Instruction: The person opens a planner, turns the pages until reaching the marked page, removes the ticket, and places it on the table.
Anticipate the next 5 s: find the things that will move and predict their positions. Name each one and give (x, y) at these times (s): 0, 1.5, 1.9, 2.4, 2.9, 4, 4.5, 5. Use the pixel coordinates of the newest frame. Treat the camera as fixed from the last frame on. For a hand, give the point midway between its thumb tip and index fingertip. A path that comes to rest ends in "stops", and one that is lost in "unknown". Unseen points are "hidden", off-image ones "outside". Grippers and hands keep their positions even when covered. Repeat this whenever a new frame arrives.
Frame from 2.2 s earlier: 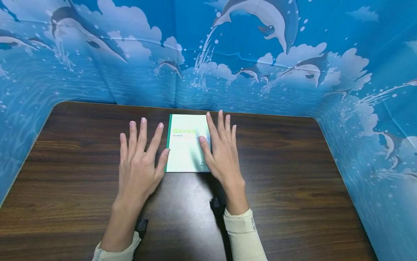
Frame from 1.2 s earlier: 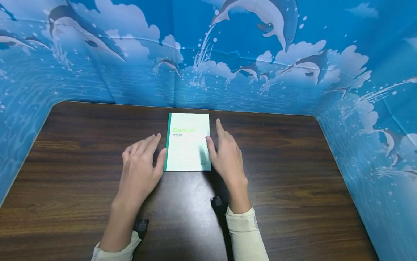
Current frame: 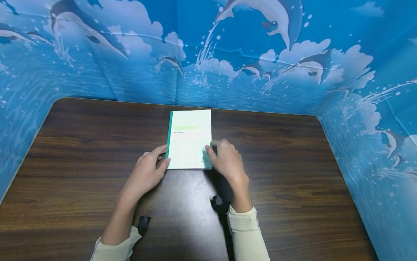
green-covered lined notebook: (190, 139) (183, 138) (175, 136) (171, 137) (173, 139) (178, 139) stops
left hand: (164, 152) (161, 155) (155, 152) (145, 152) (123, 146) (127, 156) stops
right hand: (203, 144) (163, 145) (155, 154) (155, 159) (159, 161) (179, 158) (193, 143) (205, 130)

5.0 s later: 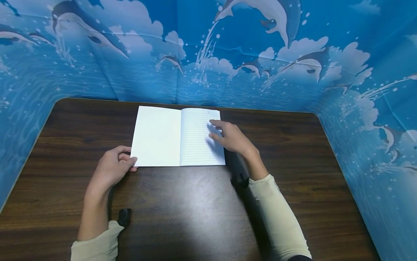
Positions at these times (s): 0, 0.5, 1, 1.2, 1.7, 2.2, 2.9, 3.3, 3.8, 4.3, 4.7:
right hand: (205, 128) (208, 118) (208, 116) (208, 116) (209, 118) (208, 120) (206, 121) (206, 120) (210, 114) (207, 112) (202, 110)

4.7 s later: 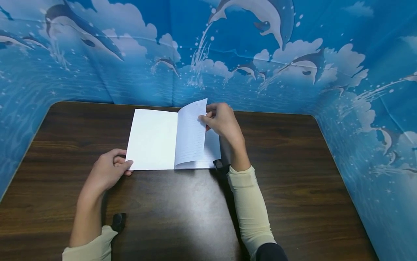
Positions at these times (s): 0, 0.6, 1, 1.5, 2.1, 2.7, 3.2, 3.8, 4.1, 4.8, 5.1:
right hand: (198, 112) (185, 110) (170, 113) (157, 118) (144, 126) (143, 136) (149, 131) (171, 120) (181, 118) (199, 115) (201, 117)

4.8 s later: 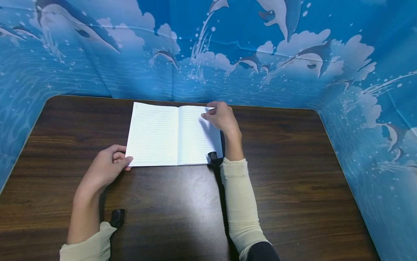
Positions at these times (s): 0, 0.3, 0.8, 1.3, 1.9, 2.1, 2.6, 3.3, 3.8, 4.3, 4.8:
right hand: (200, 110) (201, 112) (206, 118) (203, 120) (205, 111) (209, 108) (202, 110) (188, 109) (185, 111) (197, 110) (208, 114)

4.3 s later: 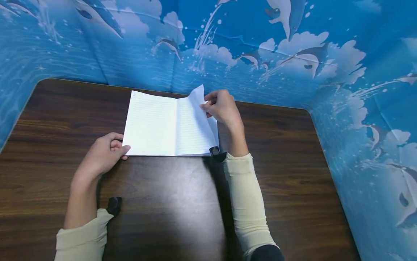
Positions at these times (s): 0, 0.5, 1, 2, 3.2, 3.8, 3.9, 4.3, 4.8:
right hand: (198, 103) (208, 107) (205, 105) (161, 97) (134, 114) (135, 116) (136, 115) (150, 108) (175, 101)

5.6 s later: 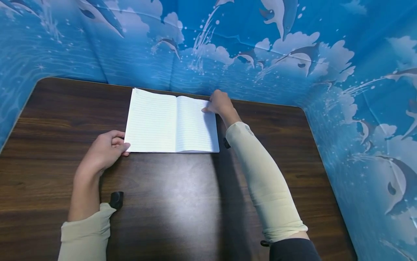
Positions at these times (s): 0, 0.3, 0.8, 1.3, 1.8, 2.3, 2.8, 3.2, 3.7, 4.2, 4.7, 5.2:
right hand: (201, 104) (200, 107) (199, 108) (197, 103) (202, 96) (192, 95) (184, 90) (173, 86) (156, 84) (145, 88) (139, 97) (134, 114)

